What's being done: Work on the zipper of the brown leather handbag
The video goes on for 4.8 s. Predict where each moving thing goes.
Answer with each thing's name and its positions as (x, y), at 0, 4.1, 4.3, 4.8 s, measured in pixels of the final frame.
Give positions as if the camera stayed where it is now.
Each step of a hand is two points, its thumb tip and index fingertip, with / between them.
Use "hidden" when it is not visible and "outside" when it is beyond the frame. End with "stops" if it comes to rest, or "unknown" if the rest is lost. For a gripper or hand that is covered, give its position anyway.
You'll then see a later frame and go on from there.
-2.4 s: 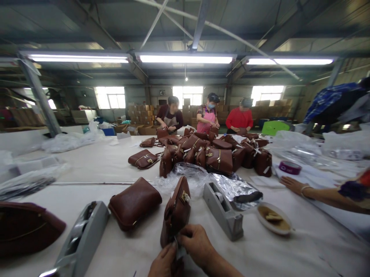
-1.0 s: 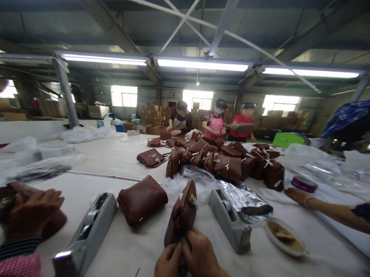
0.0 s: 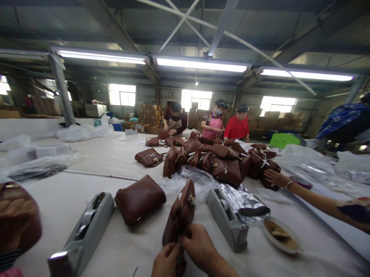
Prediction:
right hand: (184, 239)/(181, 244) (185, 242)/(184, 248) (192, 248)/(188, 255) (188, 249)/(183, 253)

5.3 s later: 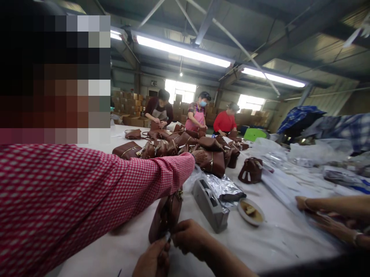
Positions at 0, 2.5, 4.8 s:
brown leather handbag with gold clasp: (166, 215) (166, 209) (166, 208)
right hand: (178, 243)/(174, 243) (167, 237)/(165, 245) (164, 235)/(164, 240)

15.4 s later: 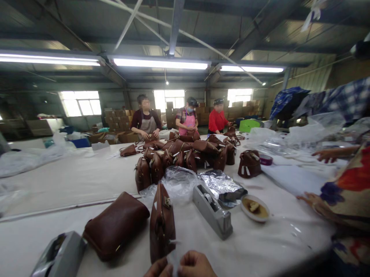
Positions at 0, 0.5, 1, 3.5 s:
small white wrapping strip: (174, 262) (174, 266) (173, 270) (169, 274)

